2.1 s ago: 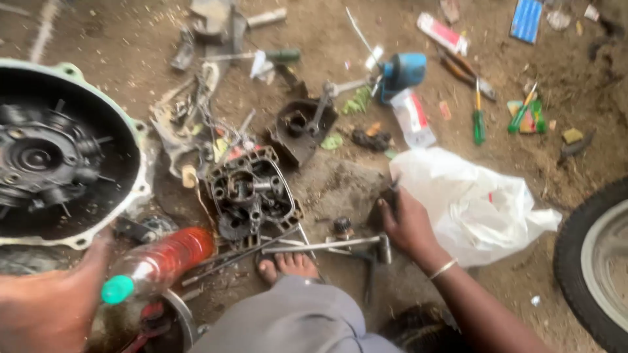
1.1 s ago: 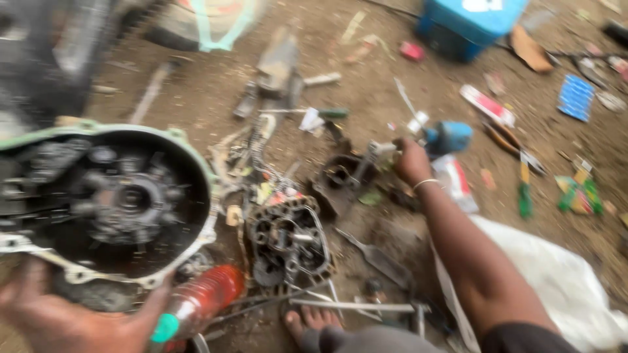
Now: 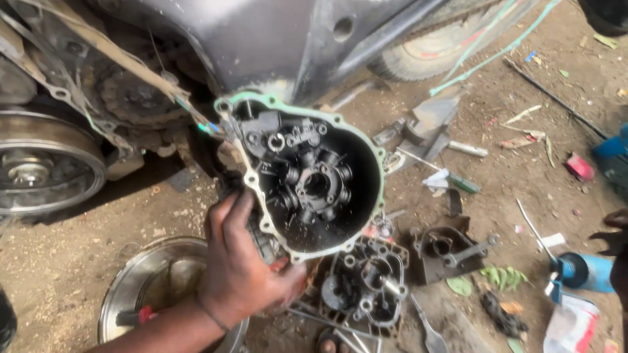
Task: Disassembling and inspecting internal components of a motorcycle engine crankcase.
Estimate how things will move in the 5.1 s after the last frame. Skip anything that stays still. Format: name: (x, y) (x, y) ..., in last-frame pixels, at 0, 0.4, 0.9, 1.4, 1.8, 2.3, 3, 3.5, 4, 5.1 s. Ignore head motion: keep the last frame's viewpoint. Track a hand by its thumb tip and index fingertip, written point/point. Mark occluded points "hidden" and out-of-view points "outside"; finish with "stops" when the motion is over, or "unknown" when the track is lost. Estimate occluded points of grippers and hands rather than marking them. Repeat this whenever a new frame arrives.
engine stator cover with green gasket: (309, 178) (314, 173) (317, 168) (319, 164) (322, 155) (317, 173) (320, 165) (322, 168) (319, 166) (316, 170)
large open-ended steel wrench: hidden hidden (394, 237) (546, 293) (560, 283) outside hidden hidden (507, 287) (423, 240)
left hand: (302, 254)/(249, 192) (306, 250)/(255, 181) (308, 248)/(259, 178) (309, 247)/(257, 176) (311, 240)/(258, 168) (310, 244)/(257, 174) (310, 243)/(259, 175) (308, 242)/(259, 173) (307, 243)/(257, 172) (304, 243)/(256, 169)
right hand: (596, 243)/(586, 240) (476, 287)/(468, 275) (388, 262)/(395, 254) (467, 277)/(458, 261) (431, 257)/(437, 246) (506, 270)/(494, 261) (393, 239)/(389, 243) (423, 251)/(416, 246) (426, 248)/(425, 254) (435, 248)/(426, 249)

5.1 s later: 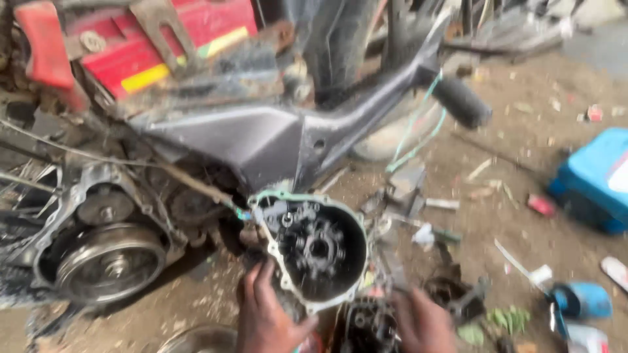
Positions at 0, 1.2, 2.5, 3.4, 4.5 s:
large open-ended steel wrench: (397, 289) (598, 318) (513, 306) (424, 279) (392, 255)
right hand: (420, 299)/(414, 302) (547, 313)/(537, 295) (466, 308)/(458, 293) (442, 298)/(436, 287) (408, 274)/(417, 273)

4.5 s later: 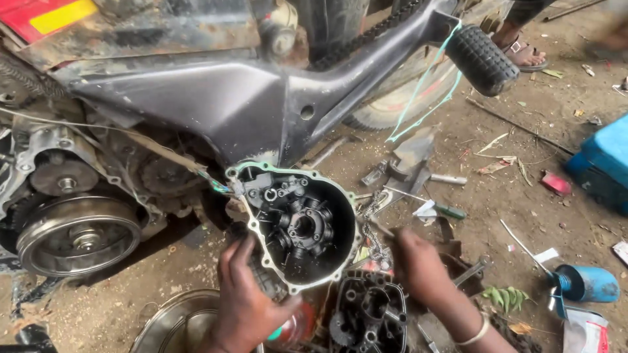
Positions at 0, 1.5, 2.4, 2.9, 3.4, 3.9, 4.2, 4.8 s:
large open-ended steel wrench: (385, 231) hidden (411, 217) (462, 215) (504, 274) (524, 293) (447, 216) (428, 194)
right hand: (400, 252)/(410, 251) (410, 250)/(402, 250) (409, 228)/(405, 223) (432, 222)/(429, 212) (439, 250)/(440, 234) (469, 259)/(469, 246) (415, 232)/(416, 230) (401, 240)/(407, 210)

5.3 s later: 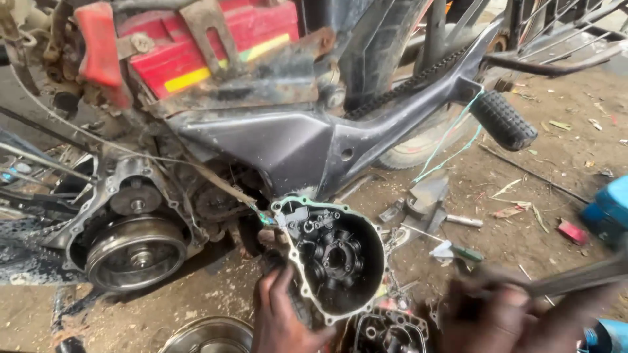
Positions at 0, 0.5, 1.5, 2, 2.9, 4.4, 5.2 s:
large open-ended steel wrench: (569, 280) (478, 267) (356, 250) (356, 246) (355, 239) hidden (525, 208)
right hand: (442, 293)/(468, 267) (408, 284)/(405, 267) (381, 274)/(376, 269) (402, 254)/(391, 251) (376, 258)/(369, 248) (397, 248)/(395, 239) (458, 225)/(441, 219)

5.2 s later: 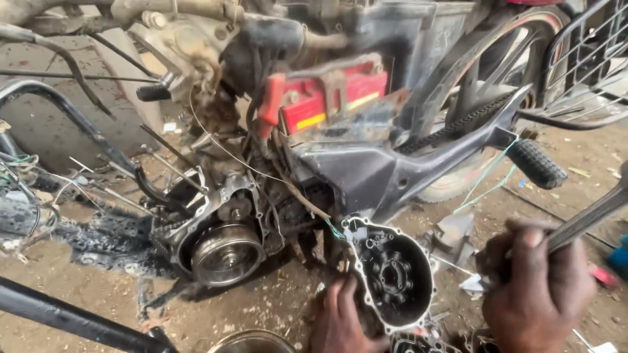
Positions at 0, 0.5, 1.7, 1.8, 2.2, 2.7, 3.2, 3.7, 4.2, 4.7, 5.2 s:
large open-ended steel wrench: (581, 222) (424, 263) (364, 215) (365, 219) (379, 218) (403, 201) (394, 199) (392, 202) (393, 223) (380, 224) (383, 223)
left hand: (387, 339)/(347, 279) (393, 344)/(348, 281) (386, 352)/(349, 287) (387, 350)/(351, 288) (365, 316)/(350, 298) (353, 238)/(344, 237) (350, 234)/(346, 236) (361, 236)/(347, 228) (356, 239)/(345, 233) (348, 250)/(327, 246) (330, 267)/(311, 273)
right hand: (525, 234)/(506, 231) (419, 275)/(415, 255) (392, 231)/(386, 214) (390, 232)/(384, 220) (405, 236)/(400, 228) (416, 222)/(411, 218) (407, 217)/(405, 211) (406, 217)/(405, 216) (412, 238)/(414, 233) (404, 230)/(398, 222) (427, 218)/(414, 214)

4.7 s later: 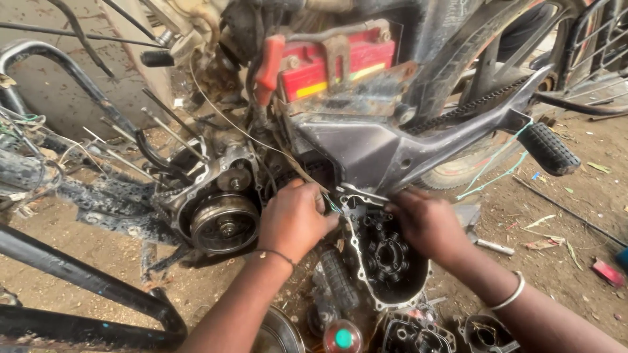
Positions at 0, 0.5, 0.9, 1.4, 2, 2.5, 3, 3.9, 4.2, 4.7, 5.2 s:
large open-ended steel wrench: (371, 196) (375, 195) (378, 195) (409, 145) (361, 190) (358, 190) (347, 204) (512, 272) (545, 306) (492, 242) (371, 204)
left hand: (336, 218)/(315, 213) (317, 234)/(298, 238) (320, 262)/(304, 251) (314, 260)/(304, 249) (318, 258)/(304, 256) (303, 250)/(297, 241) (307, 246)/(299, 241) (347, 200)/(350, 194) (346, 193)/(347, 188) (354, 331)/(366, 331) (361, 294)/(356, 303)
right hand: (395, 203)/(389, 195) (419, 193)/(407, 188) (417, 199)/(399, 192) (413, 169)/(402, 165) (378, 245)/(369, 199) (381, 244)/(360, 196) (385, 255)/(361, 200) (527, 305)/(528, 272) (561, 347)/(562, 316) (498, 256)/(494, 243) (377, 216)/(361, 204)

